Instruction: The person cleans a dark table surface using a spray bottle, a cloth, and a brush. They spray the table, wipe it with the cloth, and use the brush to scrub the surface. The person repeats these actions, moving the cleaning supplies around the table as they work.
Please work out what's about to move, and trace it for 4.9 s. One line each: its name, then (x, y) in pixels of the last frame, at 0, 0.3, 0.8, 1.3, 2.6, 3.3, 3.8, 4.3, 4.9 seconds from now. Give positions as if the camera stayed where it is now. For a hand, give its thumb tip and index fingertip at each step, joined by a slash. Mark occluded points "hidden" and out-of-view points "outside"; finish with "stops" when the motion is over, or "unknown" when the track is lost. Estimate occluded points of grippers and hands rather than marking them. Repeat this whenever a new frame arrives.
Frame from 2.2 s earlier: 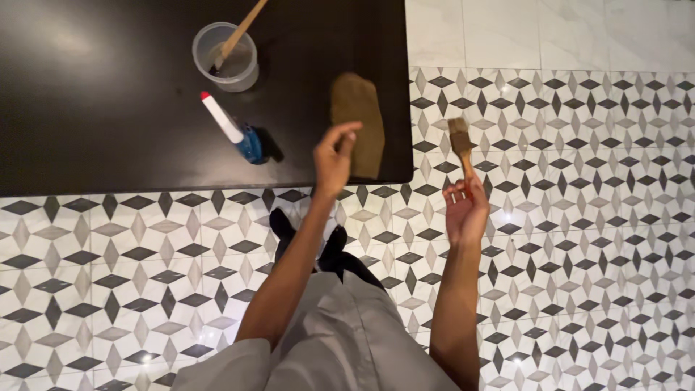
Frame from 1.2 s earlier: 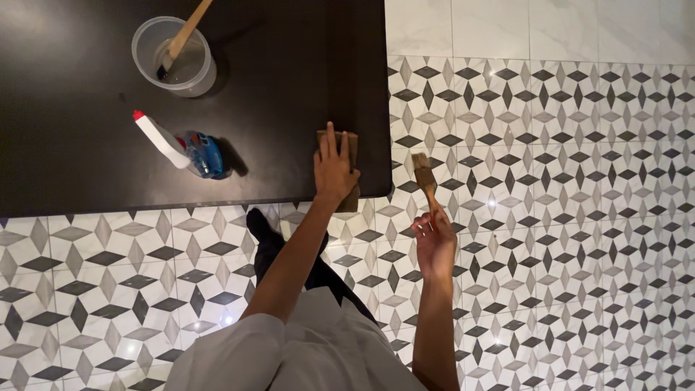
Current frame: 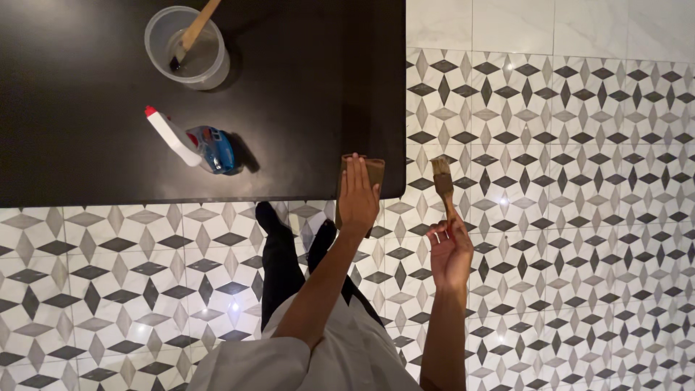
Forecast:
folded brown cloth: (362, 190) (364, 195) (365, 201) (366, 211) (323, 156) (302, 113) (286, 134) stops
short brush with orange-tipped handle: (445, 188) (450, 197) (455, 207) (451, 212) (381, 88) (374, 2) outside outside outside
left hand: (376, 182)/(358, 158) (376, 201)/(358, 177) (368, 209)/(359, 186) (361, 228)/(360, 215) (301, 163)/(297, 134) (293, 94)/(291, 55) (305, 91)/(294, 61) stops
right hand: (458, 224)/(449, 212) (462, 233)/(452, 221) (468, 242)/(458, 227) (462, 247)/(453, 233) (391, 125)/(389, 107) (385, 23)/(385, 13) outside outside outside

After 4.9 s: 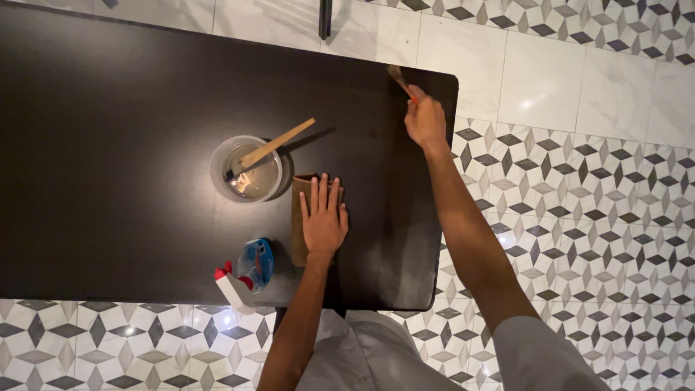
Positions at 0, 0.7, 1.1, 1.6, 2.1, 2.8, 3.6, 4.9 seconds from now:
short brush with orange-tipped handle: (403, 84) (402, 100) (401, 112) (400, 131) (395, 150) (391, 183) (382, 234) (373, 318)
left hand: (342, 206)/(335, 179) (342, 205)/(336, 179) (342, 207)/(336, 180) (342, 209)/(336, 182) (339, 210)/(330, 182) (339, 215)/(325, 187) (332, 261)/(322, 233) (324, 282)/(317, 250)
right hand: (412, 102)/(412, 86) (413, 116)/(412, 101) (413, 131)/(412, 115) (412, 148)/(410, 132) (408, 165)/(405, 150) (404, 202)/(400, 184) (393, 253)/(390, 236) (384, 339)/(378, 321)

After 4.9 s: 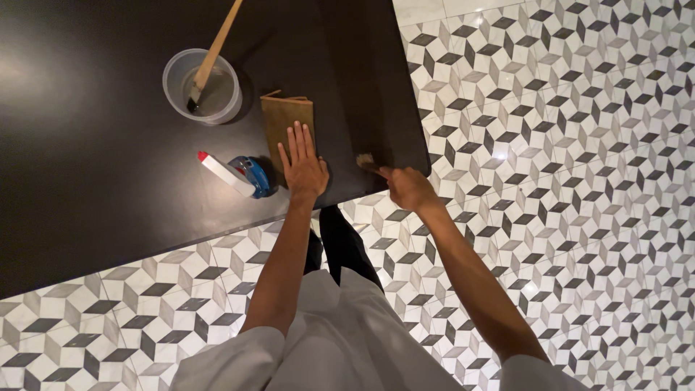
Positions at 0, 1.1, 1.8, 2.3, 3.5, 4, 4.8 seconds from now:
short brush with orange-tipped handle: (375, 167) (384, 186) (380, 178) (373, 153) (351, 87) (340, 50) (328, 6)
left hand: (321, 160)/(301, 126) (320, 160)/(301, 126) (321, 158)/(301, 124) (323, 157)/(301, 122) (320, 142)/(295, 109) (316, 130)/(290, 101) (310, 118)/(287, 94)
right hand: (391, 182)/(381, 170) (398, 193)/(392, 187) (391, 186)/(387, 178) (384, 159)/(383, 153) (365, 91)/(365, 85) (353, 56)/(353, 52) (341, 9)/(341, 6)

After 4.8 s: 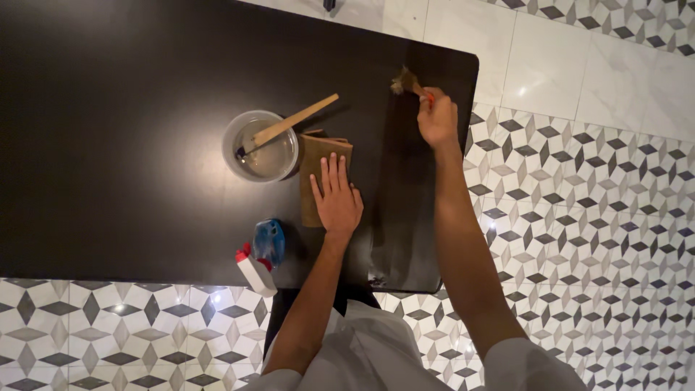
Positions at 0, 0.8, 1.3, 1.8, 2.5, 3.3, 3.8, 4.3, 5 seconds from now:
short brush with orange-tipped handle: (413, 86) (422, 40) (411, 56) (411, 74) (406, 112) (401, 160) (397, 185) (394, 207) (390, 238)
left hand: (351, 186)/(339, 157) (350, 185)/(339, 155) (350, 184)/(339, 154) (351, 185)/(340, 155) (351, 196)/(340, 163) (345, 227)/(337, 195) (342, 237)/(334, 206) stops
right hand: (425, 96)/(426, 90) (427, 60)/(429, 42) (428, 79)/(420, 58) (425, 92)/(419, 74) (423, 125)/(416, 111) (417, 177)/(409, 162) (411, 204)/(406, 187) (410, 229)/(404, 211) (404, 261)/(396, 243)

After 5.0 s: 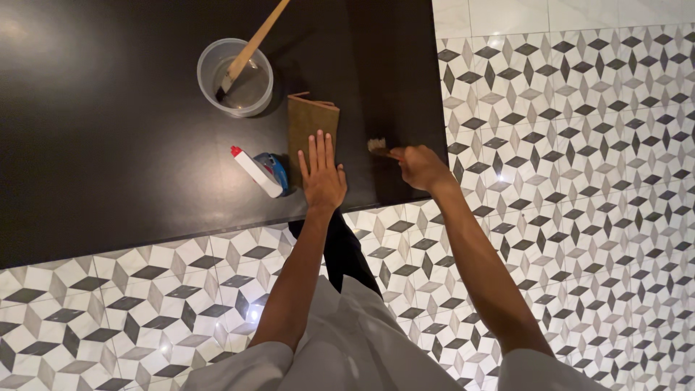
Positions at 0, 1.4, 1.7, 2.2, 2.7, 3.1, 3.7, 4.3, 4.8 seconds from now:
short brush with orange-tipped handle: (386, 150) (389, 203) (389, 204) (384, 186) (300, 95) (267, 88) (256, 94) stops
blue spray bottle with white and red head: (265, 173) (265, 173) (265, 173) (265, 173) (265, 173) (265, 173) (265, 173) (275, 154) (421, 204)
left hand: (340, 167)/(326, 135) (339, 166)/(324, 134) (339, 165)/(324, 133) (340, 165)/(323, 131) (345, 169)/(331, 135) (351, 169)/(341, 142) (344, 169)/(335, 133) (342, 164)/(329, 133) (337, 176)/(317, 144)
right hand: (403, 163)/(393, 152) (409, 215)/(394, 203) (410, 219)/(394, 206) (404, 202)/(396, 183) (328, 116)/(321, 102) (287, 100)/(284, 90) (306, 150)/(300, 119) (261, 163)/(274, 132) (429, 175)/(431, 152)

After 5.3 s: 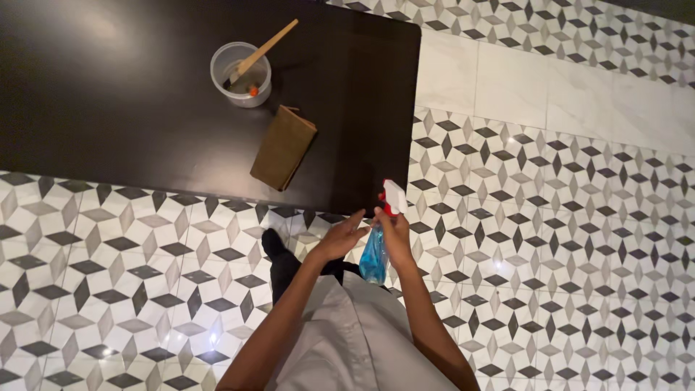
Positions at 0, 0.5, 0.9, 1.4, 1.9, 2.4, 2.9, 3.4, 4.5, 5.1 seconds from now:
blue spray bottle with white and red head: (380, 239) (371, 246) (366, 248) (365, 246) (372, 239) (374, 232) (375, 228) (387, 197) (390, 190) (380, 204)
left hand: (367, 228)/(361, 210) (374, 252)/(361, 217) (372, 252)/(357, 218) (372, 246)/(351, 216) (380, 236)/(354, 214) (381, 224)/(357, 209) (381, 222)/(353, 207) (401, 223)/(366, 189) (395, 231)/(353, 184) (380, 239)/(352, 186)
right hand: (379, 210)/(378, 208) (364, 215)/(361, 218) (358, 217)/(357, 214) (354, 215)/(355, 219) (358, 207)/(357, 210) (357, 201)/(356, 205) (357, 197)/(357, 203) (377, 171)/(379, 158) (395, 174)/(392, 154) (382, 195)/(388, 165)

